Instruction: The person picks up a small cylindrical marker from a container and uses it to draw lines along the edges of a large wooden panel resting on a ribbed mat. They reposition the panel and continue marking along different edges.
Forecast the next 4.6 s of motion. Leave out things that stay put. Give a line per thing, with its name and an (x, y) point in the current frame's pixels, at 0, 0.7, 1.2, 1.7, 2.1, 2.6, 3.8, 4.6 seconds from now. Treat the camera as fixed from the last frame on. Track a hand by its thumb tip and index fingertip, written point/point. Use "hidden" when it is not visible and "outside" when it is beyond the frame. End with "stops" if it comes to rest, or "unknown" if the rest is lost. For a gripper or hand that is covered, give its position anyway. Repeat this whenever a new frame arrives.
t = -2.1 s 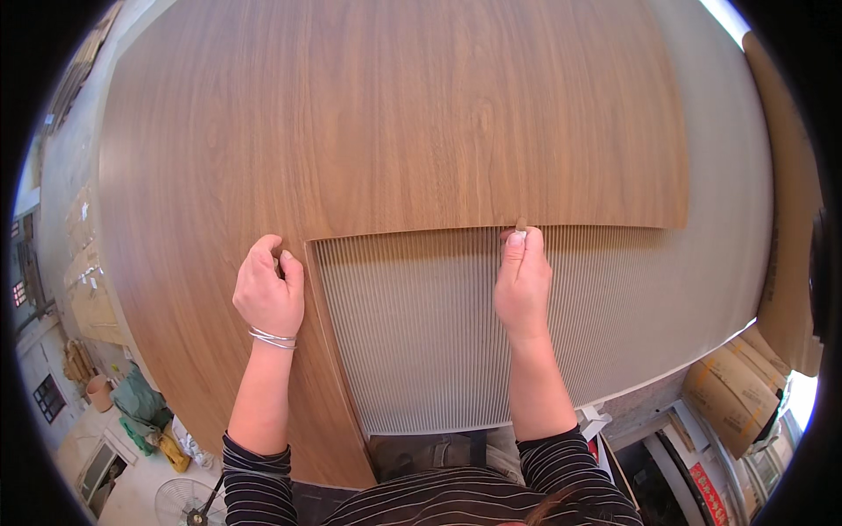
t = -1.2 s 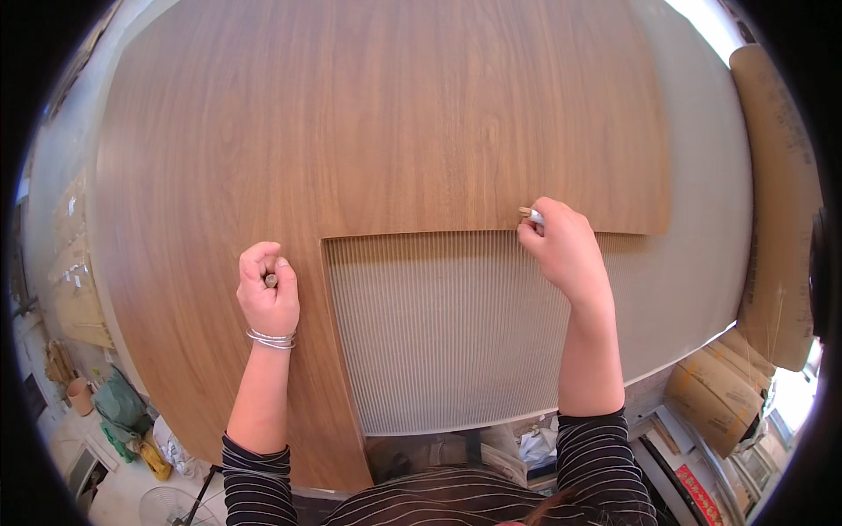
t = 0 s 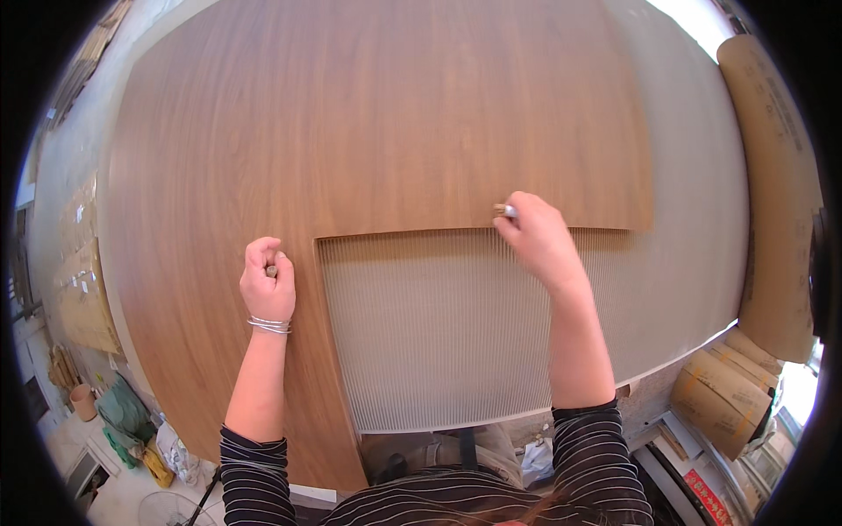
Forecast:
light brown wax crayon with white wrapper: (507, 210) (475, 219) (582, 264) (630, 272) hidden hidden (590, 9) (591, 4)
dark brown wax crayon with white wrapper: (271, 271) (263, 258) (251, 253) (242, 241) (445, 178) (647, 156) (638, 150) (640, 149)
left hand: (278, 254)/(274, 244) (268, 248)/(265, 239) (257, 246)/(253, 238) (255, 232)/(253, 230) (625, 136)/(627, 134) (660, 165)/(664, 169) (650, 157)/(653, 156) (652, 155)/(654, 155)
right hand: (502, 219)/(516, 219) (478, 221)/(488, 220) (581, 264)/(587, 259) (633, 269)/(625, 276) (627, 260)/(623, 269) (656, 99)/(642, 98) (595, 5)/(589, 11) (595, 1)/(589, 8)

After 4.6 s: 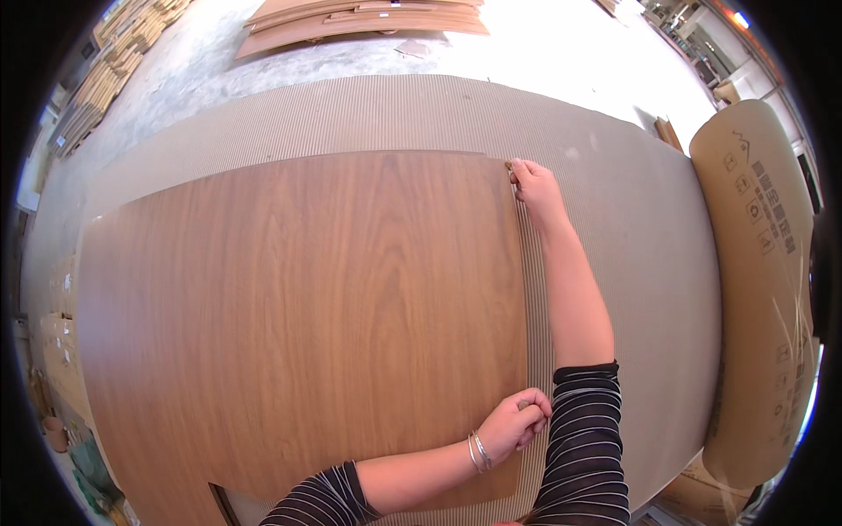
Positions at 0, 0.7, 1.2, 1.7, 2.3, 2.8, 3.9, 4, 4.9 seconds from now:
light brown wax crayon with white wrapper: (510, 167) (516, 163) (523, 179) (527, 211) (530, 185) (516, 189) (525, 189) (527, 175) (537, 171)
right hand: (516, 161)/(506, 175) (519, 153)/(506, 161) (513, 177)/(502, 179) (517, 213)/(506, 216) (519, 183)/(510, 190) (525, 187)/(512, 194) (510, 187)/(507, 196) (512, 178)/(509, 187) (523, 167)/(524, 172)

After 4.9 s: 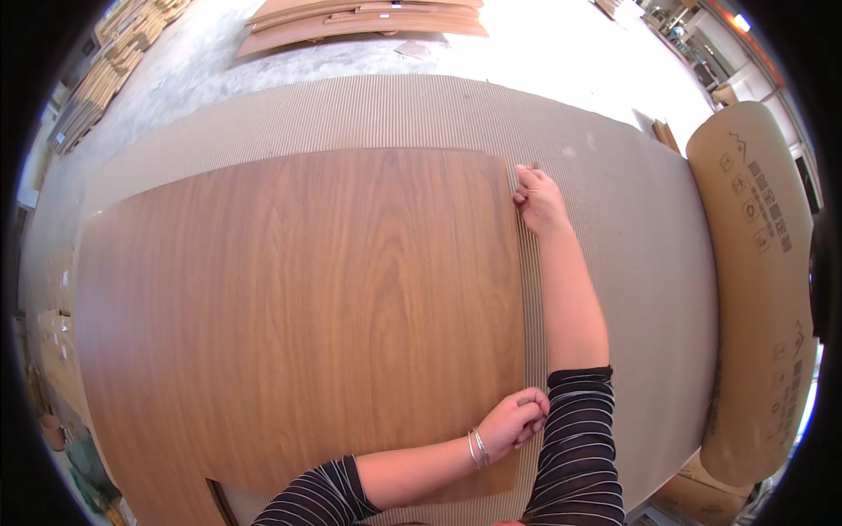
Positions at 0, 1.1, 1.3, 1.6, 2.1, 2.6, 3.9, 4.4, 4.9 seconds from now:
light brown wax crayon with white wrapper: (535, 170) (519, 168) (521, 165) (524, 162) (521, 167) hidden hidden (477, 142) (476, 139)
right hand: (521, 166)/(522, 171) (524, 164)/(515, 174) (512, 162)/(505, 170) (509, 160)/(509, 167) (505, 171)/(506, 178) (480, 129)/(474, 133) (467, 148)/(466, 152) (465, 150)/(471, 151) (464, 148)/(473, 151)

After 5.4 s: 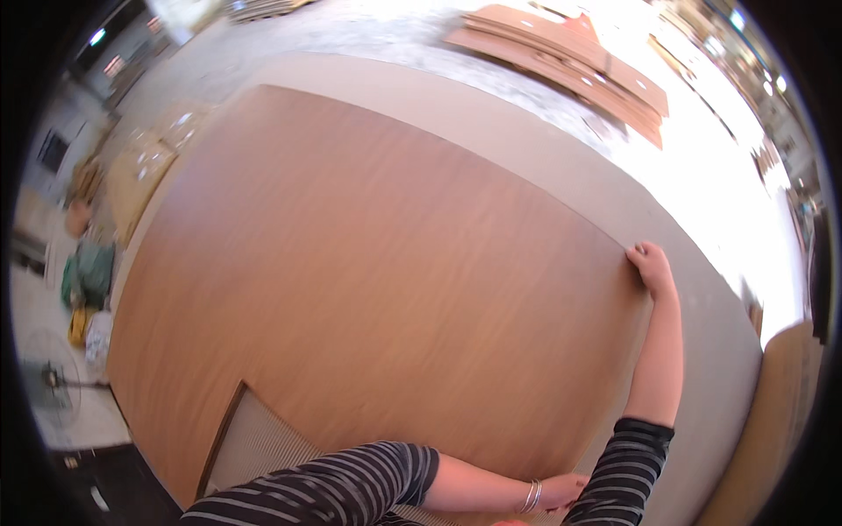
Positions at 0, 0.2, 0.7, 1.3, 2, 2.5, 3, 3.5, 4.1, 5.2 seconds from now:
light brown wax crayon with white wrapper: (641, 250) (582, 269) (448, 449) outside (191, 478) (152, 433) (127, 349) (130, 359) (144, 384) (215, 112)
left hand: (587, 493)/(595, 496) (590, 500)/(593, 504) outside (209, 520)/(215, 519) (155, 474)/(159, 475) (148, 449)/(152, 451) (123, 391)/(125, 393) (116, 291)/(118, 292) (133, 227)/(135, 229) (253, 79)/(252, 82)
right hand: (630, 252)/(636, 258) (567, 267)/(575, 249) outside outside (185, 474)/(190, 468) (148, 423)/(150, 421) (124, 339)/(128, 338) (130, 353)/(134, 353) (141, 388)/(149, 392) (214, 110)/(219, 113)

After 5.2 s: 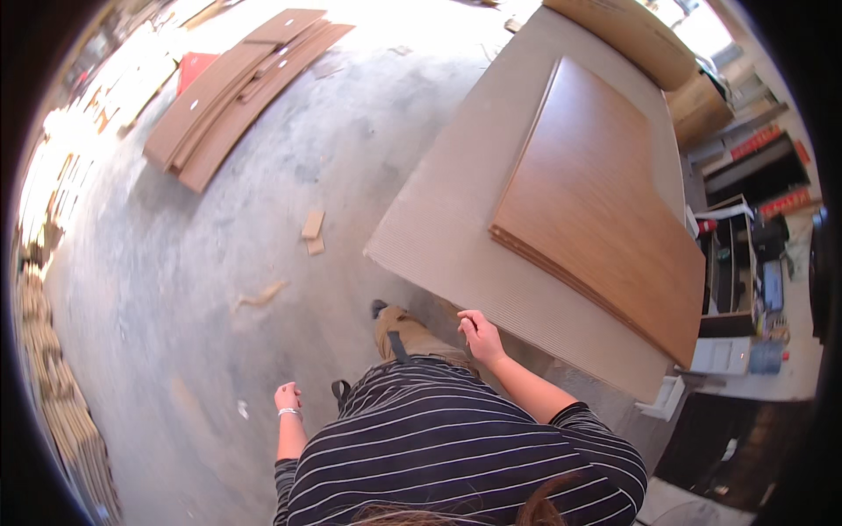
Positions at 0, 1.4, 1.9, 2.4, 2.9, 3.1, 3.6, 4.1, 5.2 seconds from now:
light brown wax crayon with white wrapper: (464, 321) (406, 174) (484, 122) hidden hidden hidden (549, 101) (559, 87) (552, 88)
dark brown wax crayon with white wrapper: hidden hidden hidden hidden (557, 64) (568, 73) (581, 87) (580, 80) (579, 81)
left hand: (291, 383)/(294, 384) (340, 112)/(339, 116) (369, 82)/(365, 85) (485, 42)/(481, 44) (558, 65)/(564, 67) (577, 76)/(583, 79) (591, 91)/(597, 95) (589, 84)/(593, 88) (588, 84)/(591, 87)
right hand: (464, 321)/(461, 318) (410, 170)/(412, 173) (490, 119)/(492, 122) (495, 132)/(495, 138) (490, 129)/(486, 140) (503, 113)/(501, 124) (551, 97)/(548, 103) (562, 87)/(557, 90) (558, 92)/(554, 90)

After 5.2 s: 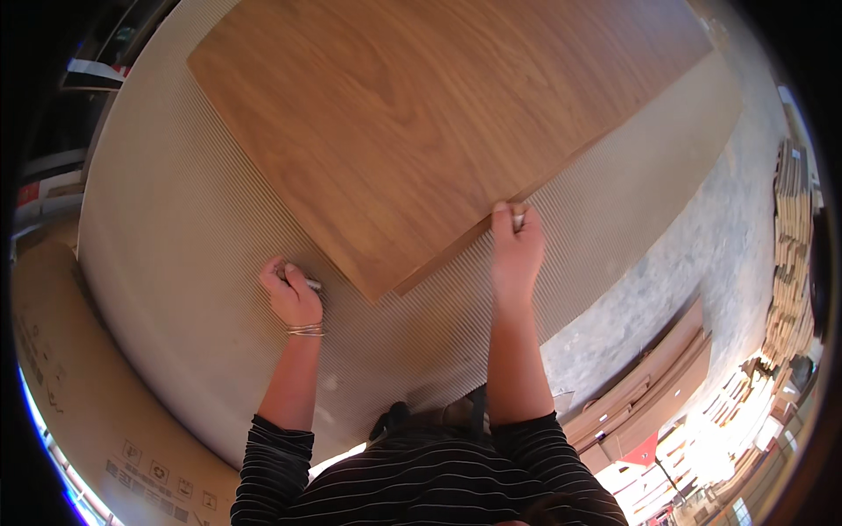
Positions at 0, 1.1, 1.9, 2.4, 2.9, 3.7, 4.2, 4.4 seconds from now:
light brown wax crayon with white wrapper: (518, 217) (566, 189) (544, 182) (561, 170) (568, 170) (532, 195) (519, 197) (561, 183)
right hand: (503, 205)/(501, 218) (564, 189)/(550, 188) (542, 179)/(543, 182) (556, 170)/(555, 175) (556, 160)/(552, 178) (523, 178)/(518, 189) (506, 188)/(498, 199) (548, 169)/(541, 178)

